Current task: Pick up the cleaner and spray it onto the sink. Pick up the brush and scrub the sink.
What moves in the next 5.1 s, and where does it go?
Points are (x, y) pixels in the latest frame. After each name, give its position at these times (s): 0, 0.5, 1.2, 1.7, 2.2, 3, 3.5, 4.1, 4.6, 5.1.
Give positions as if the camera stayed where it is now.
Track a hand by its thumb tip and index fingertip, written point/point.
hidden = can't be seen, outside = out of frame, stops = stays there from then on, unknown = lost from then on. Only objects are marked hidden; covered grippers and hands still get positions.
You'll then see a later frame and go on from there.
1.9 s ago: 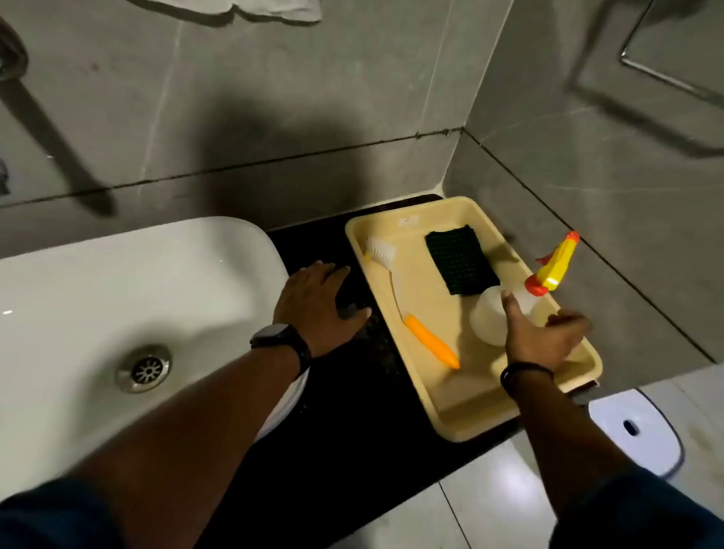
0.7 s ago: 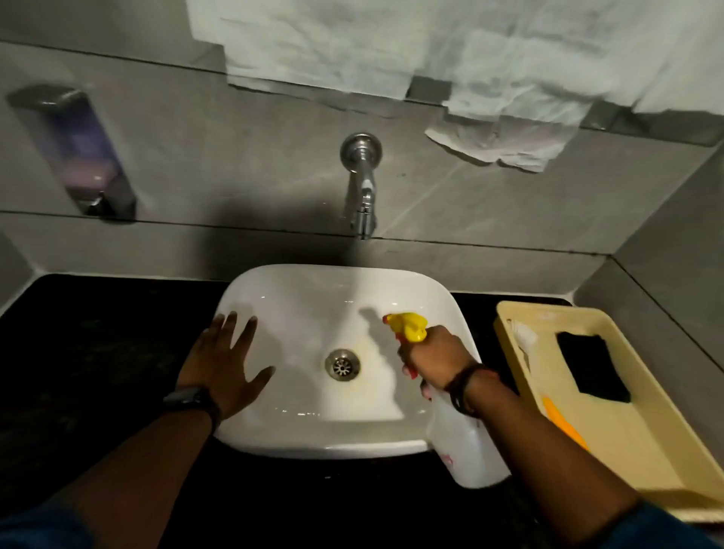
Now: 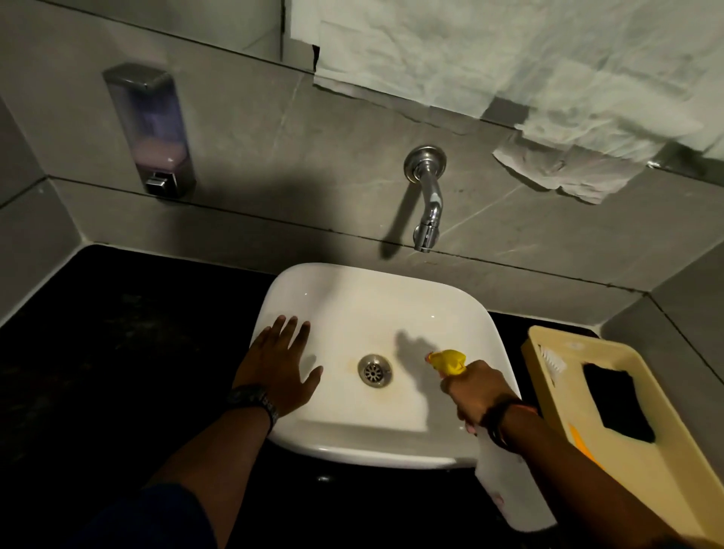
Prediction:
white spray bottle with yellow and red trigger: (496, 453) (453, 417) (655, 427) (668, 457) (679, 455) stops
white scrub brush with orange handle: (569, 419) (569, 419) (569, 419) (569, 419) (569, 421) (476, 350) (409, 353) (395, 413) (435, 361) (362, 383)
left hand: (320, 362)/(305, 316) (321, 361)/(304, 317) (540, 389)/(526, 360) (548, 391)/(536, 349) (547, 393)/(539, 348) (322, 346)/(285, 304) (306, 359)/(289, 310) (302, 353)/(289, 308) (295, 345)/(283, 305) (294, 345)/(283, 305)
right hand: (446, 385)/(445, 396) (410, 363)/(409, 374) (696, 376)/(712, 361) (715, 422)/outside (573, 446)/(586, 447) (483, 352)/(489, 390) (410, 355)/(439, 374) (413, 406)/(446, 427) (436, 372)/(463, 388) (371, 385)/(389, 389)

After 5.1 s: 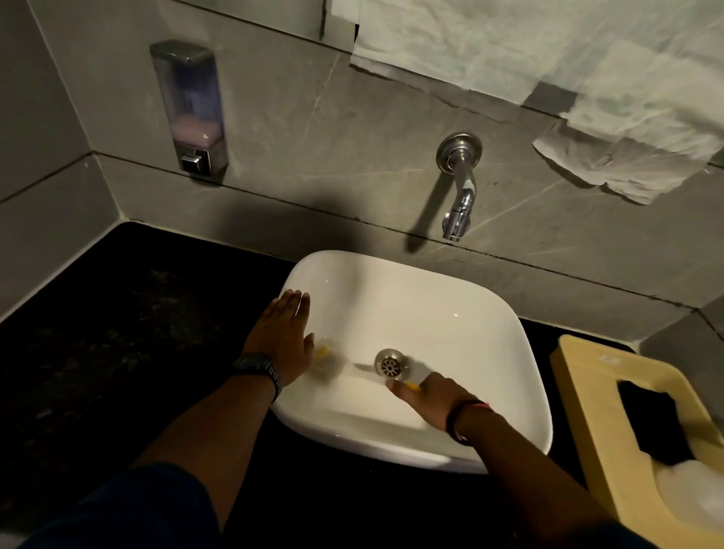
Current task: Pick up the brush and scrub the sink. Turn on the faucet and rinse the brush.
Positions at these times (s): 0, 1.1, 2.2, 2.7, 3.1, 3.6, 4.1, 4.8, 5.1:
white scrub brush with orange handle: (379, 374) (421, 404) (474, 315) (503, 308) (509, 302) (521, 295) (496, 300) (553, 301) (549, 302)
left hand: (313, 330)/(304, 288) (312, 329)/(306, 290) (448, 198)/(457, 219) (449, 203)/(458, 218) (468, 220)/(460, 217) (469, 220)/(461, 215) (473, 223)/(458, 216) (472, 216)/(474, 166) (468, 219)/(470, 171)
right hand: (388, 376)/(407, 383) (433, 403)/(468, 419) (490, 317)/(528, 370) (517, 309)/(561, 340) (527, 307)/(569, 333) (536, 289)/(570, 338) (512, 310)/(552, 332) (563, 313)/(614, 346) (558, 315)/(610, 345)

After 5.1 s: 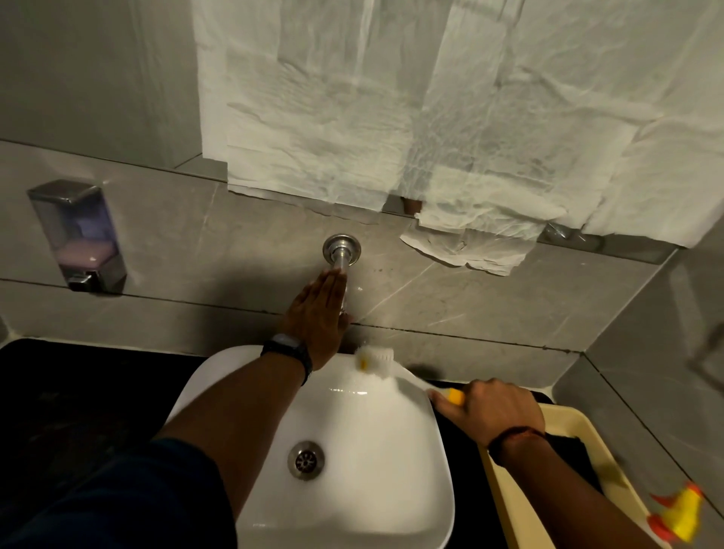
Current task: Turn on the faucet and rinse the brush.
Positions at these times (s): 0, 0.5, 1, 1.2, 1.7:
white scrub brush with orange handle: (421, 384) (415, 408) (502, 414) (535, 472) (513, 497)
left hand: (346, 313)/(341, 271) (346, 312)/(340, 271) (392, 354)/(385, 302) (459, 435)/(447, 388) (482, 470)/(467, 413)
right hand: (428, 397)/(478, 417) (429, 417)/(481, 430) (512, 438)/(529, 470) (547, 497)/(558, 524) (520, 522)/(536, 523)

